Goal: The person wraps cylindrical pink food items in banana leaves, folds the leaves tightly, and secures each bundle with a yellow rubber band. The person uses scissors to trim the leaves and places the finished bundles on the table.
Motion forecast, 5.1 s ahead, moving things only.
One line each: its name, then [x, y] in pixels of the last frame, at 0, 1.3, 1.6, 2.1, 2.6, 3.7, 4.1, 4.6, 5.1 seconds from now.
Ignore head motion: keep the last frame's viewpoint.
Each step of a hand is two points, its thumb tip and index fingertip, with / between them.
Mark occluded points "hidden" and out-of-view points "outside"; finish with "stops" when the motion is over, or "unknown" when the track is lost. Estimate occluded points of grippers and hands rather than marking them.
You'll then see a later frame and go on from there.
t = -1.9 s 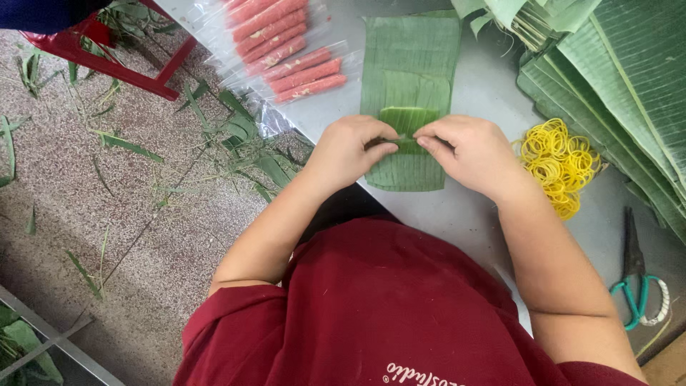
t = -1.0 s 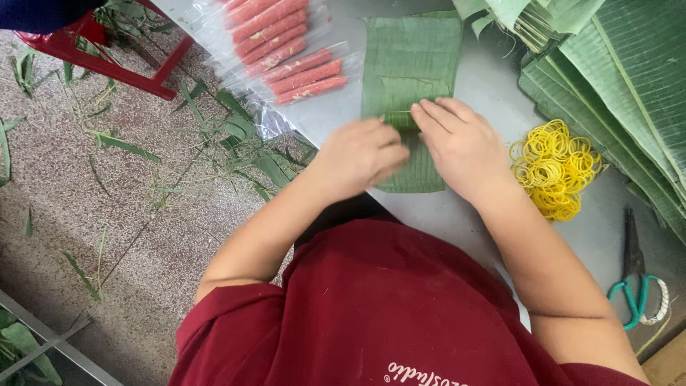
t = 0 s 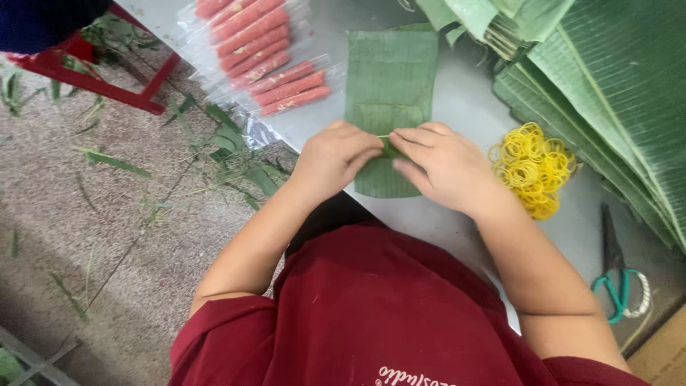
banana leaf roll: [388, 139] [400, 140] [401, 120] [395, 105] [390, 152] [387, 170] [406, 180] [411, 179] [416, 179]
left hand: [380, 153]/[379, 143] [394, 162]/[394, 142] [396, 126]/[396, 108] [386, 126]/[384, 85] [390, 167]/[399, 132] [399, 200]/[385, 133] [389, 183]/[410, 153] [392, 176]/[406, 141] [391, 195]/[422, 160]
right hand: [396, 170]/[393, 138] [409, 161]/[409, 131] [414, 145]/[408, 117] [404, 126]/[404, 93] [413, 152]/[402, 107] [400, 189]/[396, 146] [399, 191]/[390, 176] [397, 185]/[398, 167] [428, 173]/[417, 163]

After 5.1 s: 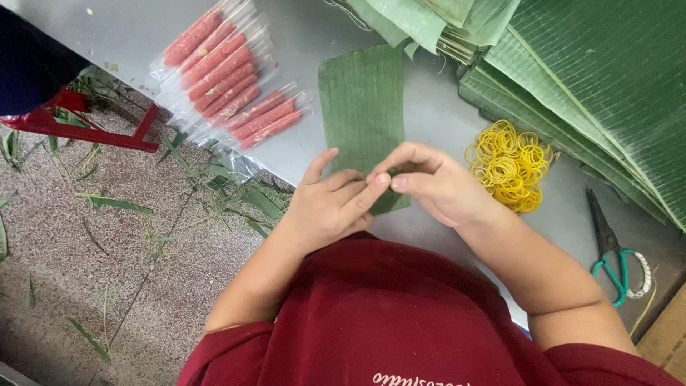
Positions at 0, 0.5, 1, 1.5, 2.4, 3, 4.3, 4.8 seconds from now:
banana leaf roll: [388, 189] [396, 199] [397, 211] [361, 179] [314, 145] [367, 166] [287, 94] [279, 90]
yellow rubber band: hidden hidden [441, 189] [385, 180] [350, 180] [373, 185] [286, 82] [279, 84]
left hand: [369, 206]/[389, 172] [404, 237]/[389, 158] [387, 255]/[405, 172] [335, 208]/[378, 148] [337, 183]/[335, 120] [395, 199]/[350, 130] [277, 130]/[277, 76] [297, 132]/[291, 98]
right hand: [398, 182]/[387, 173] [467, 155]/[466, 142] [450, 183]/[452, 174] [402, 186]/[404, 182] [386, 235]/[385, 226] [391, 200]/[368, 177] outside outside/[476, 2]

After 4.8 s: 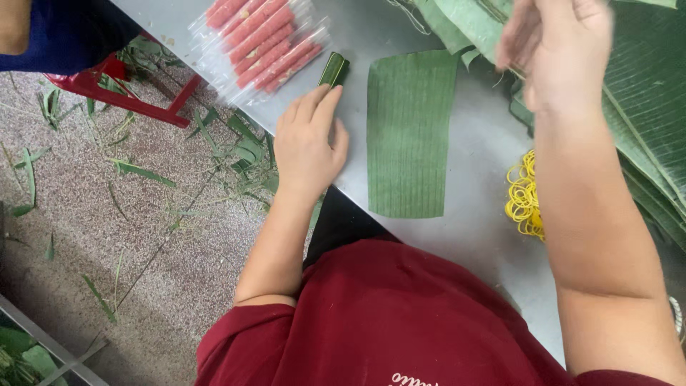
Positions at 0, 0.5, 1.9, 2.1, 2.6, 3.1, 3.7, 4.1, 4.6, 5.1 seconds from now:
bunch of light green leaf strips: hidden [396, 49] [348, 122] [331, 133] [299, 107] [153, 144] [386, 191] [411, 205] [410, 135] [413, 142]
large pale green banana leaf: hidden hidden outside [453, 52] [513, 66] [655, 28] [560, 30] stops
pink sausage in plastic wrap: [294, 69] [294, 69] [294, 69] [294, 69] [294, 69] [294, 69] [294, 69] [294, 69] [305, 60] [384, 141]
left hand: [337, 122]/[337, 87] [366, 124]/[375, 97] [362, 152]/[374, 129] [299, 90]/[343, 77] [294, 98]/[300, 93] [197, 145]/[173, 117] [375, 149]/[398, 146] [416, 214]/[418, 203] [298, 62]/[288, 48] [378, 145]/[386, 130]
right hand: outside/[538, 10] [421, 136]/[415, 123] unknown

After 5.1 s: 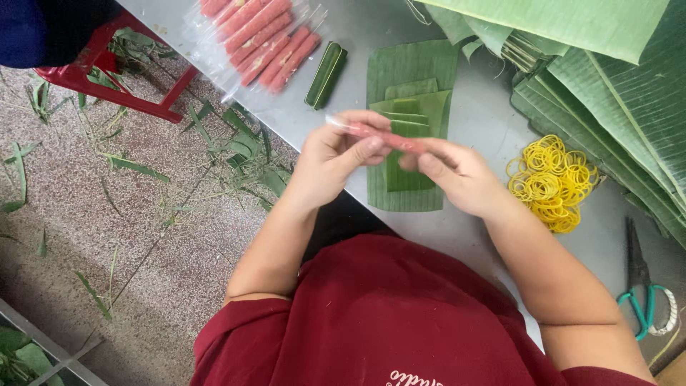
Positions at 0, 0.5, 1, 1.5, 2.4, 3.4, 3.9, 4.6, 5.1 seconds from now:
rectangular banana leaf wrapper: [408, 125] [408, 125] [408, 125] [408, 125] [410, 112] [418, 130] [418, 117] [400, 172] [408, 177]
bunch of light green leaf strips: [411, 137] [408, 133] [410, 123] [412, 115] [410, 137] hidden hidden hidden hidden
pink sausage in plastic wrap: [381, 136] [407, 164] hidden hidden hidden hidden hidden hidden hidden
left hand: [374, 140]/[383, 125] [382, 162]/[368, 171] [408, 168]/[408, 154] [404, 144]/[398, 128] [395, 169]/[408, 154] [401, 173]/[397, 155] [404, 148]/[401, 118] [409, 173]/[410, 144] [420, 194]/[413, 119]
right hand: [418, 160]/[406, 148] [430, 165]/[444, 170] [423, 166]/[418, 148] [419, 146]/[421, 126] [421, 169]/[418, 146] [419, 183]/[417, 160] [422, 153]/[418, 124] [414, 155]/[403, 129] [405, 213]/[406, 161]

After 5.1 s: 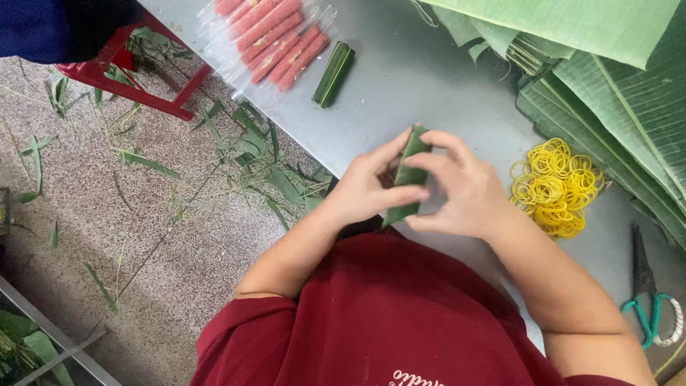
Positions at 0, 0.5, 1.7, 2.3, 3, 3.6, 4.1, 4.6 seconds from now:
rectangular banana leaf wrapper: [408, 175] [410, 178] [429, 196] [437, 208] [435, 207] [395, 160] [404, 177] [408, 199]
yellow rubber band: hidden hidden hidden hidden [475, 195] [401, 174] [399, 177] [419, 188]
left hand: [424, 195]/[419, 121] [416, 197]/[413, 152] [411, 218]/[436, 172] [434, 240]/[434, 172] [425, 254]/[435, 165] [408, 202]/[387, 128] [397, 188]/[421, 155] [428, 216]/[386, 173]
right hand: [409, 214]/[411, 162] [416, 204]/[410, 164] [442, 180]/[438, 173] [493, 177]/[499, 163] [492, 190]/[484, 178] [426, 217]/[423, 213] [410, 227]/[408, 206] [428, 178]/[414, 148]

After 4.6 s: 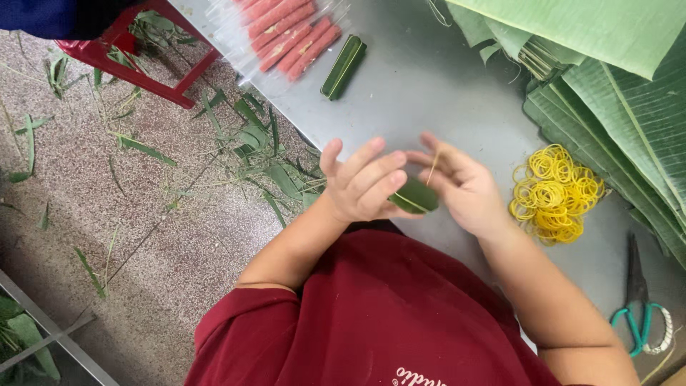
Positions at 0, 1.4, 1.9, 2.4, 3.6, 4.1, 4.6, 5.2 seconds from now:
rectangular banana leaf wrapper: [413, 195] [372, 91] [369, 93] [346, 114] [346, 114] [346, 114] hidden hidden
yellow rubber band: [424, 184] [374, 80] [374, 75] [365, 74] hidden hidden hidden hidden
large dark green banana leaf: [643, 120] [643, 120] [643, 120] hidden [559, 48] [484, 87] [541, 66] [430, 100]
torn dark green leaf pieces: hidden hidden hidden hidden [306, 59] [342, 70] [253, 55] [316, 65]
left hand: [433, 213]/[395, 167] [391, 129]/[383, 79] [376, 119]/[378, 77] [378, 118]/[375, 81] [281, 57]/[305, 44] [401, 105]/[408, 91] [269, 65]/[290, 54] [384, 111]/[387, 94]

